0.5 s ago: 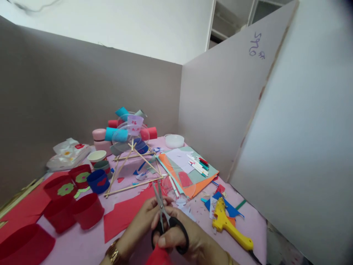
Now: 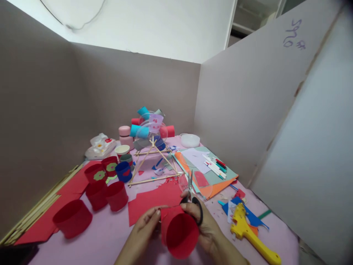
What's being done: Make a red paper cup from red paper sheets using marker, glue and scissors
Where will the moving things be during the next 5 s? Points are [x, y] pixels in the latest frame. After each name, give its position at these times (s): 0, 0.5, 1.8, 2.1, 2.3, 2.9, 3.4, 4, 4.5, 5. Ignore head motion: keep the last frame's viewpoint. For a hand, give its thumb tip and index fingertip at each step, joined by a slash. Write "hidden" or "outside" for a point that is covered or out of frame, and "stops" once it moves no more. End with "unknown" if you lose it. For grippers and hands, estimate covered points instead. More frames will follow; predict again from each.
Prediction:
black-handled scissors: [191, 194] [192, 197] [175, 223] [176, 223] [176, 225] [178, 225] [176, 229] stops
red paper cup with gold drawing: [179, 230] [176, 221] [147, 228] [145, 228] [144, 228] [140, 227] [148, 231] [148, 233] [144, 233] [143, 231]
left hand: [165, 210]/[170, 211] [148, 230]/[160, 211] [124, 237]/[140, 209] unknown
right hand: [181, 206]/[183, 197] [181, 203]/[186, 197] [162, 241]/[164, 235] [164, 243]/[165, 235] [164, 243]/[168, 234] [168, 246]/[164, 230] [164, 248]/[166, 241] [166, 249]/[171, 240] [165, 250]/[166, 238] [163, 248]/[166, 240]

